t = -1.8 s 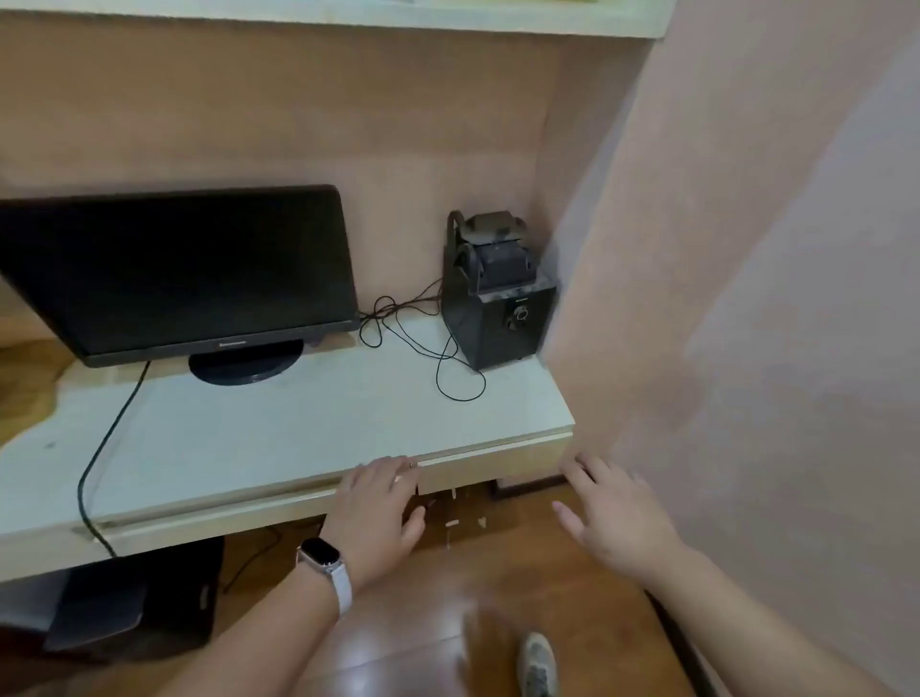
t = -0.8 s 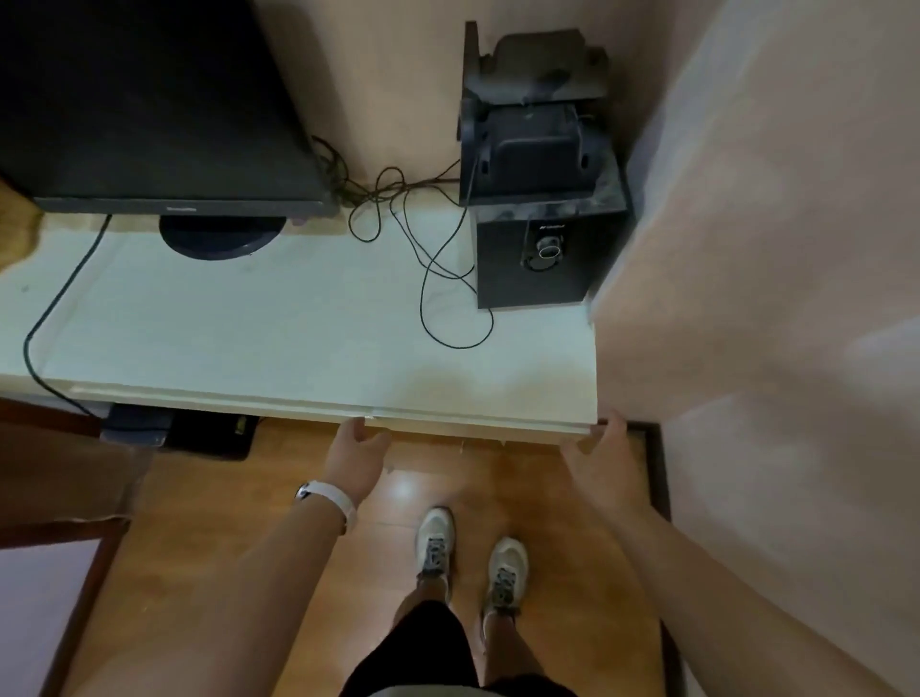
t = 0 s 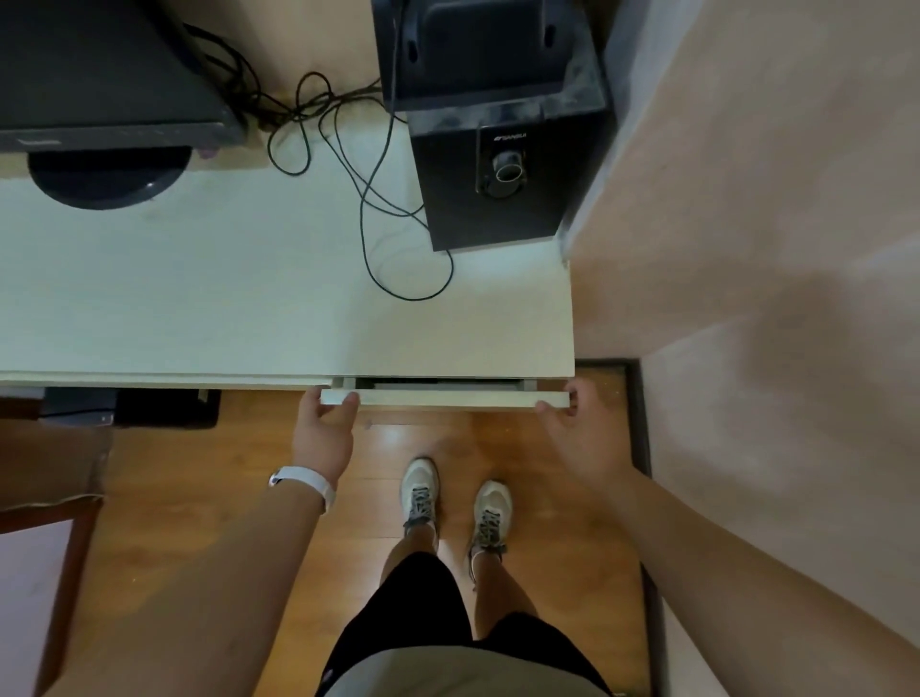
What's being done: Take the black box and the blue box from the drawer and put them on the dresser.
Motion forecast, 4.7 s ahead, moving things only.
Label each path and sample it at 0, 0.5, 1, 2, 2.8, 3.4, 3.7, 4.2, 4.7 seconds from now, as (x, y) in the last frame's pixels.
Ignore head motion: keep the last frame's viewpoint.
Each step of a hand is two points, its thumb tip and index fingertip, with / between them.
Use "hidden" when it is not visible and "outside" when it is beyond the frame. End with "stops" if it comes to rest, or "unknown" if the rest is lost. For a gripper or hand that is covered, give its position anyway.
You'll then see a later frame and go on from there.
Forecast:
small white wooden drawer: (446, 395) (442, 428) (444, 453) (449, 457) (449, 457) (449, 457) (449, 457) (449, 457) hidden
black box (outer sleeve): hidden (410, 429) (410, 429) (409, 422) (397, 439) (310, 471) (83, 559) outside outside
light blue box: hidden (464, 401) (464, 401) (449, 399) (451, 420) (420, 430) (230, 480) outside outside
left hand: (350, 393)/(321, 385) (347, 464)/(325, 454) (343, 506)/(323, 499) (432, 439)/(395, 418) (406, 442)/(394, 434) (323, 472)/(314, 468) (119, 542)/(108, 544) outside outside
right hand: (540, 401)/(558, 389) (546, 475)/(561, 461) (548, 517)/(561, 506) (457, 418)/(457, 378) (463, 430)/(459, 414) (440, 438)/(435, 419) (270, 479)/(282, 453) outside outside

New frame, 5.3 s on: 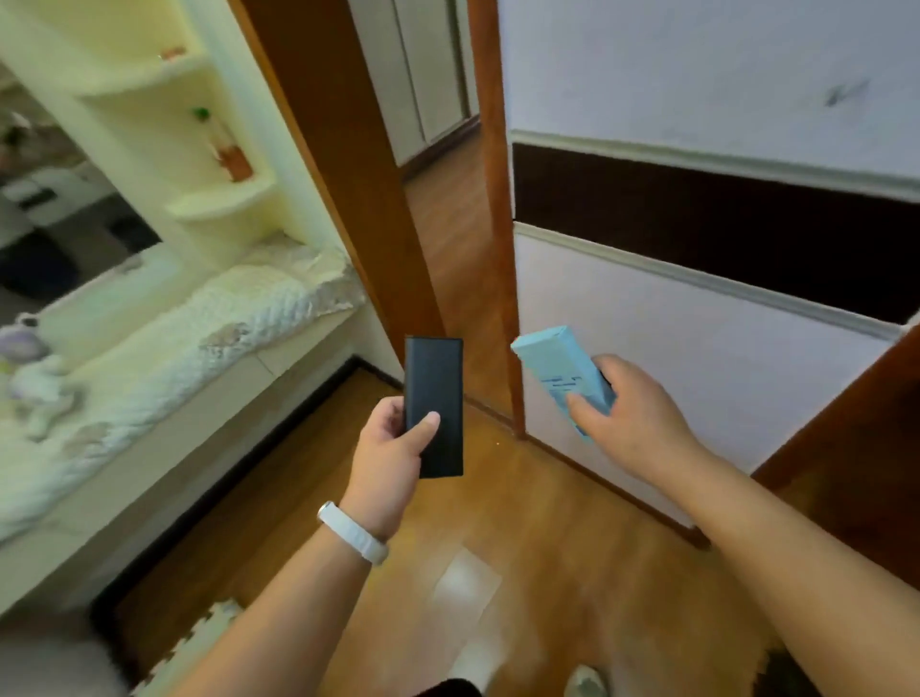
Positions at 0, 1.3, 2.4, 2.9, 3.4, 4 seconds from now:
black box (outer sleeve): (434, 407) outside (33, 324) (70, 329) (111, 347) (142, 347)
light blue box: (566, 377) (67, 372) (124, 288) (160, 303) (177, 317) (186, 322)
left hand: (433, 407)/(424, 393) outside (40, 332)/(37, 330) (73, 334)/(71, 335) (113, 349)/(112, 353) (141, 351)/(141, 352)
right hand: (572, 393)/(574, 375) (49, 381)/(52, 370) (119, 286)/(121, 284) (147, 298)/(146, 294) (164, 310)/(168, 310) (174, 315)/(189, 312)

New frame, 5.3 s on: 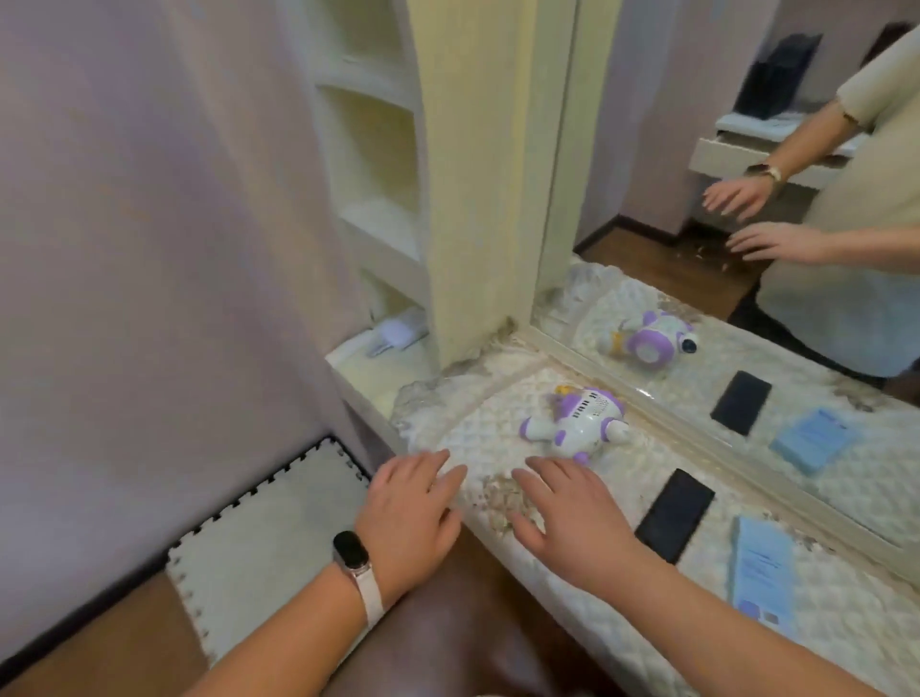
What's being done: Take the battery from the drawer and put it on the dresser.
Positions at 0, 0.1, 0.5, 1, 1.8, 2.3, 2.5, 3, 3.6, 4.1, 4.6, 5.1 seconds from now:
left hand: (457, 515)/(459, 480) (384, 536)/(388, 497) (73, 650)/(80, 607) outside outside unknown
right hand: (516, 519)/(521, 488) (443, 528)/(451, 492) (161, 604)/(177, 553) outside outside outside unknown

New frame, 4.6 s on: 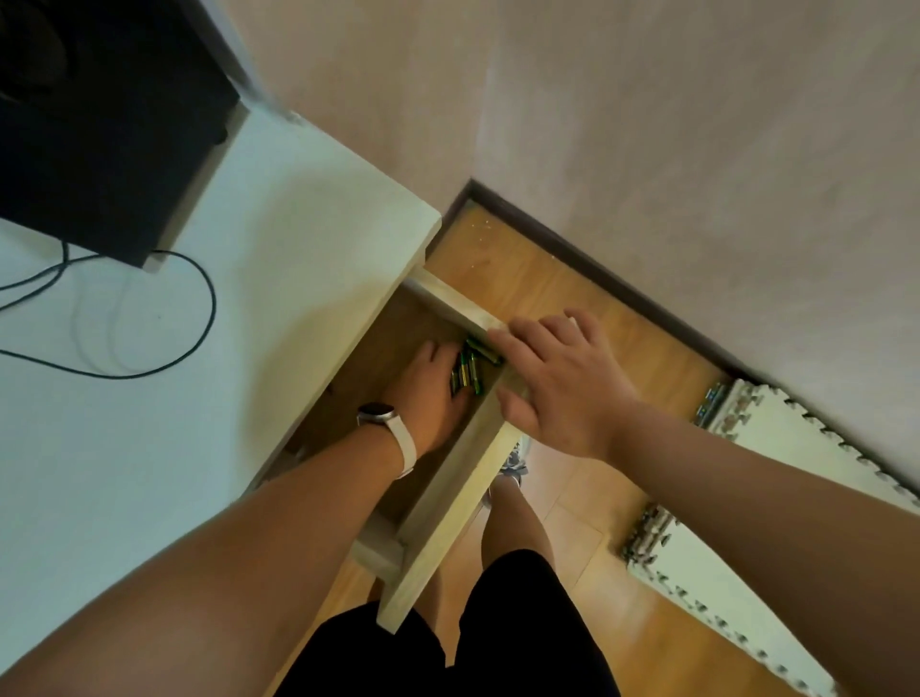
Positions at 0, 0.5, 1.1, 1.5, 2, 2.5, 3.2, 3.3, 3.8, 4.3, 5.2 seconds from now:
bunch of green and gold batteries: (460, 374) (443, 396) (445, 416) (430, 444) (405, 443) (377, 457) (377, 461) (377, 462) (378, 463) (367, 460) (354, 476)
bunch of green and gold batteries: (480, 359) (480, 359) (480, 359) (480, 359) (480, 359) hidden hidden hidden hidden (450, 402) (464, 399)
left hand: (468, 385)/(463, 345) (465, 400)/(453, 382) (459, 415)/(461, 407) (453, 443)/(453, 418) (419, 450)/(426, 421) (392, 460)/(390, 433) (393, 463)/(392, 436) (394, 463)/(390, 437) (391, 465)/(392, 443) (381, 461)/(383, 437) (368, 461)/(357, 434)
right hand: (502, 381)/(502, 335) (503, 381)/(502, 339) (504, 382)/(502, 340) (503, 382)/(502, 342) (473, 418)/(465, 380) (446, 403)/(433, 355) (455, 385)/(422, 359) (454, 387)/(420, 364) (473, 392)/(450, 368) (457, 413)/(458, 401) (455, 434)/(424, 403)

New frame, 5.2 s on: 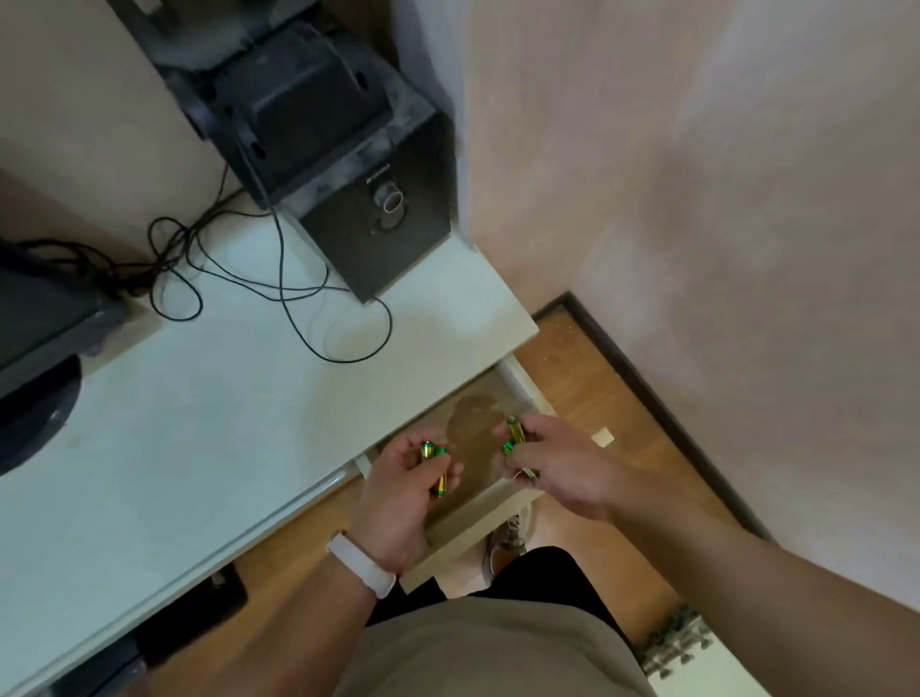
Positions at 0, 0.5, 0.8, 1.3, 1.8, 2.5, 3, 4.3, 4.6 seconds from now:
bunch of green and gold batteries: (434, 467) (438, 475) (481, 570) outside outside hidden hidden hidden outside
bunch of green and gold batteries: (517, 446) (532, 529) (564, 691) outside hidden hidden hidden hidden hidden
left hand: (445, 462)/(447, 442) (455, 491)/(461, 448) (494, 598)/(521, 555) outside unknown
right hand: (504, 466)/(491, 440) (509, 525)/(504, 498) (542, 672)/(543, 647) outside unknown

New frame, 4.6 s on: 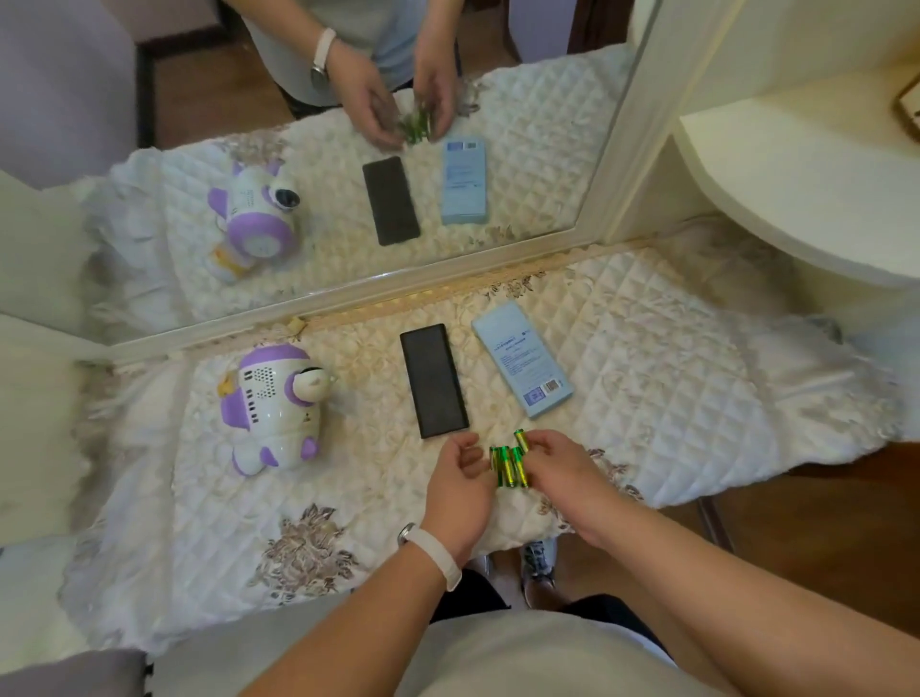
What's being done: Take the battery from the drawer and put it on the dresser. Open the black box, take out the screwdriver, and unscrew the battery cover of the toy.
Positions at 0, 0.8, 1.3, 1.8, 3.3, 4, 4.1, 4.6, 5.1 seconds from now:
black box (outer sleeve): (434, 379) (434, 379) (438, 374) (466, 361) (508, 282) (547, 330) (542, 335) (497, 339) (417, 328)
black screwdriver bit tray: hidden hidden hidden hidden (400, 238) (421, 259) (412, 268) (339, 327) (301, 350)
left hand: (487, 475)/(480, 441) (414, 408)/(411, 392) (425, 367)/(415, 394) (444, 326)/(467, 343) (375, 235)/(398, 223) (448, 269)/(444, 258) (440, 278)/(436, 269) (356, 328)/(344, 319) (314, 349)/(309, 340)
right hand: (523, 460)/(512, 443) (450, 394)/(462, 376) (444, 349)/(446, 379) (467, 340)/(462, 353) (558, 282)/(588, 287) (556, 315)/(559, 320) (553, 319)/(556, 323) (507, 331)/(506, 337) (436, 339)/(426, 332)

